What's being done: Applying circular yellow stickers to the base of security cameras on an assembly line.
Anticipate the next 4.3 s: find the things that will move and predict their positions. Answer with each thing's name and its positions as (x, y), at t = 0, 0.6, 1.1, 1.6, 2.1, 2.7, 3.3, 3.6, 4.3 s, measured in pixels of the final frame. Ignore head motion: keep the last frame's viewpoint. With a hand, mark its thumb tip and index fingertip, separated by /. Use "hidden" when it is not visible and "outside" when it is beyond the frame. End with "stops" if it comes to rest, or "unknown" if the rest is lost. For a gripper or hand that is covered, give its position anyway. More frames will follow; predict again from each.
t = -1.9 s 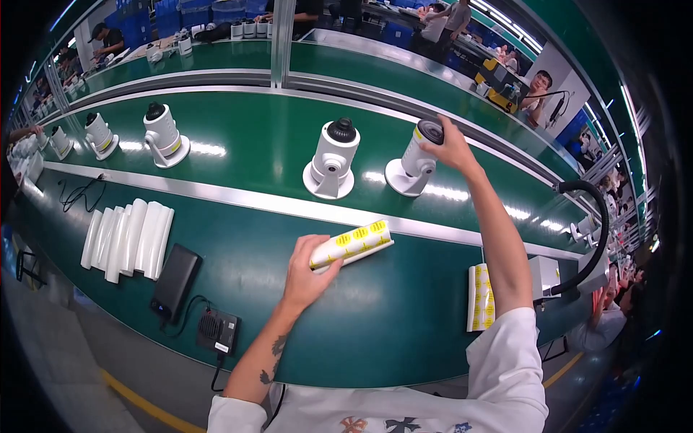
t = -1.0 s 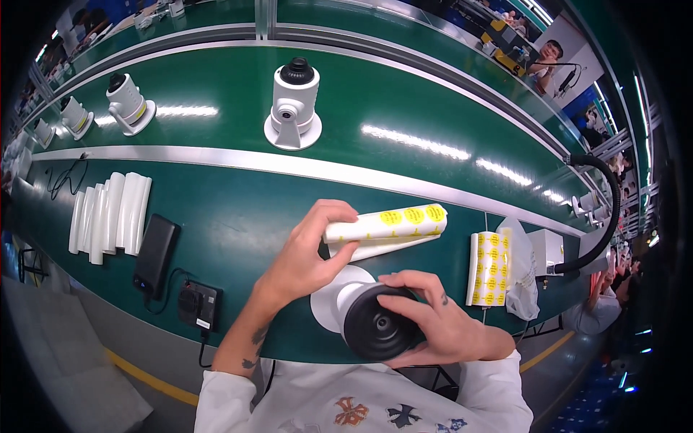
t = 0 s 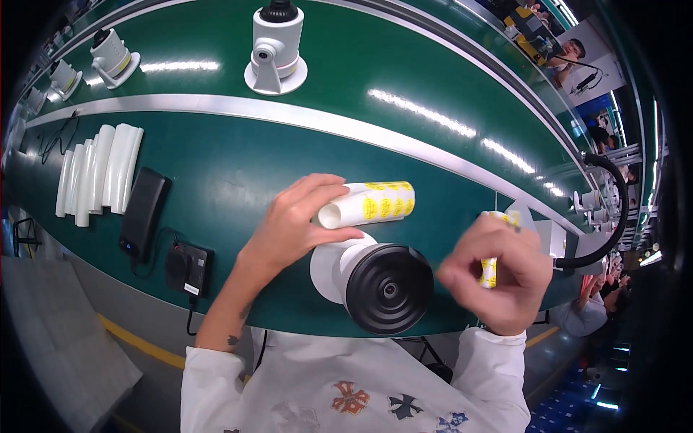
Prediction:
white camera with black ends: (374, 281) (374, 281) (374, 283) (375, 282) (375, 282) (380, 283) (380, 274) (420, 273) (379, 276)
round yellow sticker: hidden (398, 297) (394, 295) (394, 293) (402, 289) (398, 292) (398, 281) (517, 226) (361, 265)
left hand: (356, 234)/(343, 191) (349, 295)/(354, 264) (360, 327)/(376, 308) (369, 335)/(380, 309) (391, 338)/(397, 301) (388, 325)/(388, 286) (339, 298)/(302, 204) (309, 268)/(357, 207) (343, 211)/(367, 215)
right hand: (444, 261)/(457, 253) (412, 289)/(425, 287) (411, 284)/(422, 283) (409, 286)/(421, 283) (415, 259)/(419, 226) (413, 263)/(415, 232) (398, 317)/(384, 228) (476, 242)/(420, 221) (382, 316)/(383, 235)

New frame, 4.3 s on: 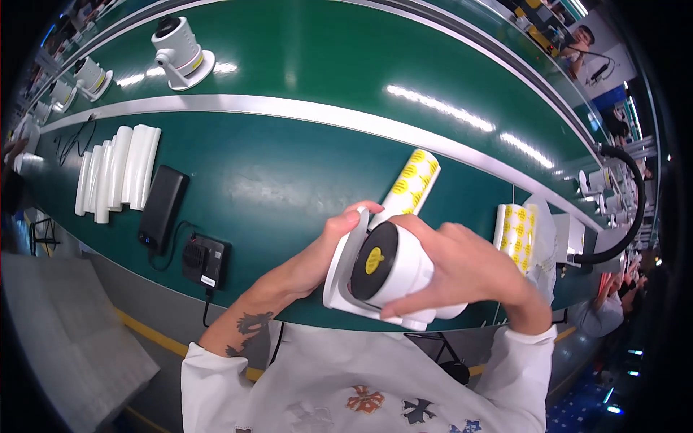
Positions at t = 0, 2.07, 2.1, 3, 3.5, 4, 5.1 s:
white camera with black ends: (392, 271) (446, 66) stops
rolled sheet of yellow stickers: (409, 188) (409, 188) (409, 188) (419, 206) (417, 146) (431, 156) (386, 129)
left hand: (355, 205)/(381, 210) (510, 429)/(524, 403) (521, 409)/(531, 383) (432, 170)/(427, 146) (393, 123)/(371, 100) (405, 164)/(412, 130) (315, 104)/(332, 94)
right hand: (393, 311)/(396, 229) (453, 151)/(459, 146) (453, 153)/(458, 149) (446, 160)/(440, 159) (460, 182)/(450, 146) (471, 171)/(468, 146) (425, 207)/(427, 175)

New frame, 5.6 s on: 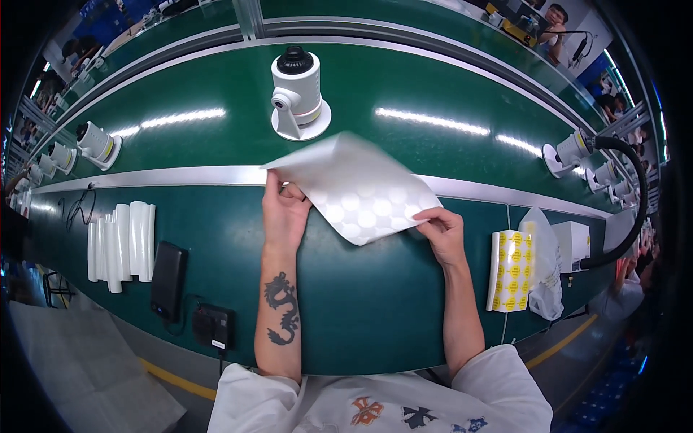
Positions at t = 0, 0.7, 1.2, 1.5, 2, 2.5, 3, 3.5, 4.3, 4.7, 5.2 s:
rolled sheet of yellow stickers: (355, 189) (363, 248) (391, 278) (382, 247) (374, 217) (403, 237) (368, 221) (367, 206) (360, 207) (360, 209) (345, 220)
white camera with black ends: (566, 153) (566, 153) (566, 153) (566, 153) (566, 153) (566, 153) (566, 153) (566, 153) (566, 153) (566, 153) (515, 132)
left hand: (270, 171)/(289, 166) (273, 183)/(297, 229) (376, 245)/(389, 215) (365, 231)/(373, 209) (315, 189)/(320, 167) (344, 197)/(365, 185) (337, 204)/(358, 186) (347, 195)/(351, 172) (341, 192)/(338, 168) (339, 185)/(332, 167) (345, 180)/(337, 163)
right hand: (417, 227)/(415, 217) (465, 201)/(422, 195) (414, 266)/(387, 252) (469, 215)/(411, 226) (437, 246)/(423, 218) (451, 205)/(439, 193) (422, 227)/(396, 196) (374, 241)/(399, 201) (381, 232)/(398, 202) (383, 230)/(390, 207) (500, 145)/(508, 152)

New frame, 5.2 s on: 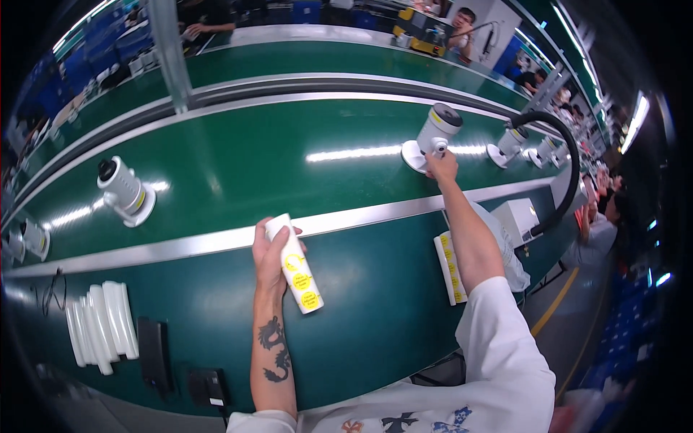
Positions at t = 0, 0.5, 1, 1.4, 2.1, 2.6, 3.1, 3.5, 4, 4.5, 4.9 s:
rolled sheet of yellow stickers: (295, 263) (283, 242) (338, 253) (341, 251) (336, 251) (299, 287) (281, 296) stops
white camera with black ends: (433, 139) (357, 332) (346, 348) (346, 348) (346, 348) (346, 348) (346, 348) (348, 353) (346, 355) stops
round yellow sticker: hidden hidden hidden hidden hidden (370, 359) (358, 353) (357, 356) (356, 360) (353, 359) (347, 358)
left hand: (286, 228)/(276, 216) (252, 211)/(270, 185) (347, 245)/(350, 214) (361, 258)/(355, 219) (355, 245)/(338, 215) (296, 252)/(254, 246) (301, 347)/(304, 335) (335, 377)/(339, 364) (333, 380)/(335, 368) (331, 380)/(327, 371) (339, 389)/(340, 368)
right hand: (425, 154)/(435, 158) (380, 347)/(378, 326) (399, 299)/(395, 281) (364, 272)/(368, 255) (365, 269)/(370, 264) (384, 354)/(392, 345) (371, 345)/(381, 341) (372, 347)/(381, 343) (371, 351)/(378, 345) (367, 349)/(374, 345) (364, 348)/(372, 346)

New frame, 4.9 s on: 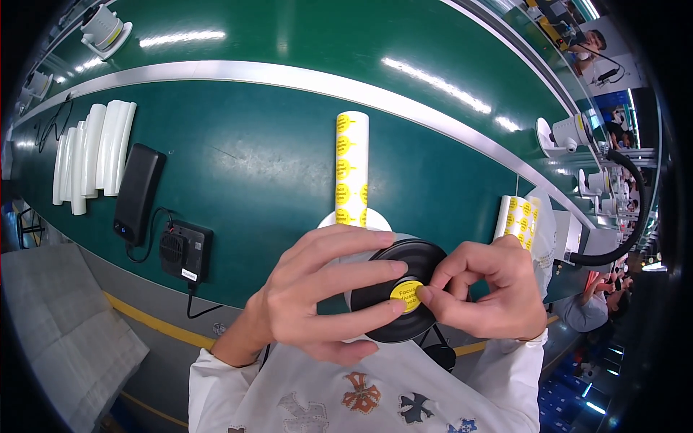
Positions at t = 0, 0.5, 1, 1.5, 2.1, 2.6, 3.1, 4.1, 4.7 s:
rolled sheet of yellow stickers: (352, 169) (352, 169) (352, 169) (352, 169) (352, 169) (352, 169) (352, 169) (379, 158) (353, 154)
white camera with black ends: (388, 283) (384, 281) (380, 279) (376, 280) (404, 255) (436, 311) (398, 289) (463, 41) (425, 10)
white camera with black ends: (564, 133) (564, 133) (564, 133) (564, 133) (564, 133) (564, 133) (564, 133) (564, 133) (523, 83)
round yellow sticker: (406, 296) (414, 293) (394, 295) (403, 290) (474, 257) (518, 336) (389, 272) hidden hidden
left hand: (380, 338)/(392, 306) (382, 342)/(396, 304) (386, 338)/(386, 294) (381, 344)/(395, 304) (356, 323)/(330, 256) (326, 234)/(383, 207) (356, 262)/(375, 204) (379, 182)/(383, 138) (363, 160)/(345, 113)
right hand: (430, 290)/(441, 293) (426, 288)/(456, 283) (421, 284)/(449, 278) (413, 283)/(437, 271) (423, 262)/(409, 201) (436, 357)/(509, 225) (419, 340)/(399, 273) (435, 25)/(454, 19) (498, 96)/(506, 107)

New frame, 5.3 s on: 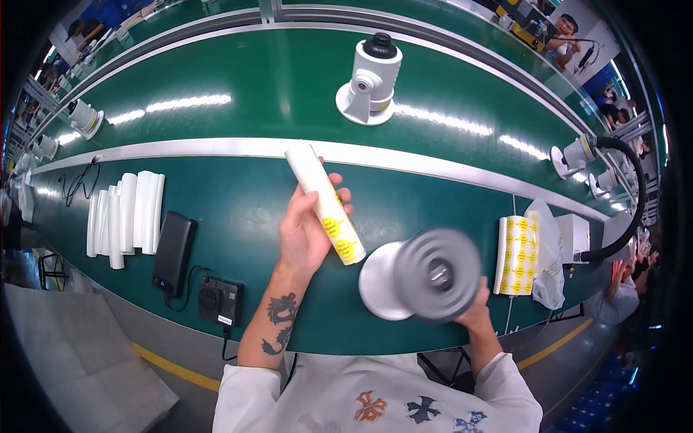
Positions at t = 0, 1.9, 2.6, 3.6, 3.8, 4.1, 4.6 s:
rolled sheet of yellow stickers: (326, 204) (318, 224) (302, 242) stops
white camera with black ends: (422, 277) (383, 323) stops
round yellow sticker: hidden (439, 299) (403, 342) stops
left hand: (309, 195)/(324, 161) (344, 207)/(312, 193) (344, 319)/(332, 288) (370, 360)/(380, 357) (373, 360)/(382, 355) (378, 364)/(391, 351) (382, 367)/(396, 349)
right hand: (427, 307)/(446, 277) (442, 308)/(454, 301) (419, 337)/(429, 331) (419, 335)/(430, 331) (419, 336)/(431, 330) (418, 335)/(431, 330) (423, 325)/(431, 303)

